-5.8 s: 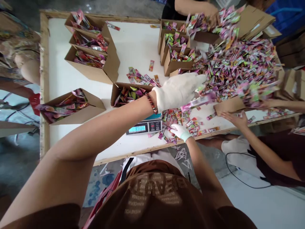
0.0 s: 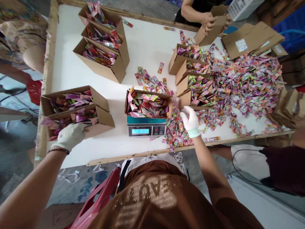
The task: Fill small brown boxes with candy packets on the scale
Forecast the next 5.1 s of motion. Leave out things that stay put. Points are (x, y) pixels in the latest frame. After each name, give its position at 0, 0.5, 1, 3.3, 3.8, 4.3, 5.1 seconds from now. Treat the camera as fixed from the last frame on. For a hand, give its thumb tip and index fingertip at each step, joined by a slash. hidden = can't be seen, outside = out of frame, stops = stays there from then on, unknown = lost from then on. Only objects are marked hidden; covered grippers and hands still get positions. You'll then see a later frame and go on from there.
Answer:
small brown candy box: (80, 123) (75, 86) stops
small brown candy box: (149, 105) (149, 105) (150, 104) (78, 114) (73, 117) stops
small brown candy box: (196, 100) (196, 100) (196, 100) (196, 100) (196, 100) (148, 108) (134, 118)
purple candy packet: hidden hidden hidden (122, 92) (122, 92) (140, 95) (185, 100)
left hand: (86, 131)/(87, 130) (97, 109)/(90, 112) (139, 99)/(131, 95) (81, 128)/(76, 126) (103, 122)/(101, 119) (133, 103)/(124, 88) (176, 108)/(180, 96)

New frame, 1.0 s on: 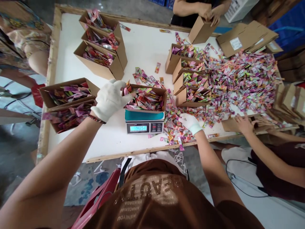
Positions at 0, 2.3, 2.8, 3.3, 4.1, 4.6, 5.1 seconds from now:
small brown candy box: (145, 99) (77, 110) (72, 112) stops
small brown candy box: (193, 97) (193, 97) (193, 97) (144, 104) (125, 104) (140, 104) (142, 104)
purple candy packet: hidden (118, 88) (118, 88) (134, 88) (174, 89) hidden hidden
left hand: (134, 93)/(126, 90) (80, 123)/(76, 122) (100, 116)/(99, 113) (128, 97)/(119, 83) (160, 92)/(166, 82) (127, 111)/(117, 103) (119, 108)/(119, 109)
right hand: (178, 116)/(179, 113) (167, 116)/(167, 109) (173, 128)/(176, 128) (172, 109)/(173, 102) (185, 98)/(182, 101) (153, 102)/(155, 95) unknown

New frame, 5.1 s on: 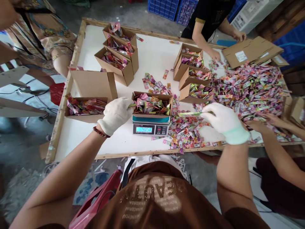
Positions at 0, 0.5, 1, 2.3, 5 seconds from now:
small brown candy box: (152, 105) (161, 109) (152, 104) (147, 111) (91, 112)
small brown candy box: (196, 94) (196, 94) (196, 94) (180, 89) (149, 103)
left hand: (132, 107)/(131, 108) (168, 105)/(163, 111) unknown

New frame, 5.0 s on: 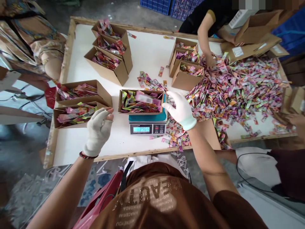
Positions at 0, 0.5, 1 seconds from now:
small brown candy box: (142, 102) (142, 103) (120, 121)
small brown candy box: (210, 134) (194, 118) (171, 94)
left hand: (112, 116)/(115, 113) (140, 103)/(141, 101) (122, 141)/(121, 143)

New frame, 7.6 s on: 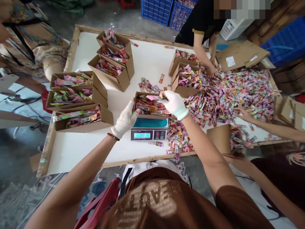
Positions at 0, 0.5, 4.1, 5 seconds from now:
small brown candy box: (82, 119) (85, 118) (80, 102) (80, 102)
small brown candy box: (152, 106) (85, 121) stops
small brown candy box: (224, 139) (224, 139) (151, 109) (150, 108)
left hand: (139, 110)/(134, 98) (111, 124)/(98, 113) (133, 109)/(130, 100) unknown
right hand: (162, 99)/(160, 100) (169, 106)/(169, 101) (174, 102)/(166, 98) (183, 120)/(183, 112)

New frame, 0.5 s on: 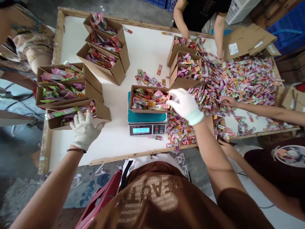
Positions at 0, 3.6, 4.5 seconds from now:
small brown candy box: (77, 115) (72, 98) (72, 98)
small brown candy box: (214, 129) (148, 104) (147, 103)
left hand: (106, 120)/(92, 109) (128, 104)/(125, 95) unknown
right hand: (168, 100)/(167, 94) (173, 95)/(164, 92) (182, 114)/(183, 106)

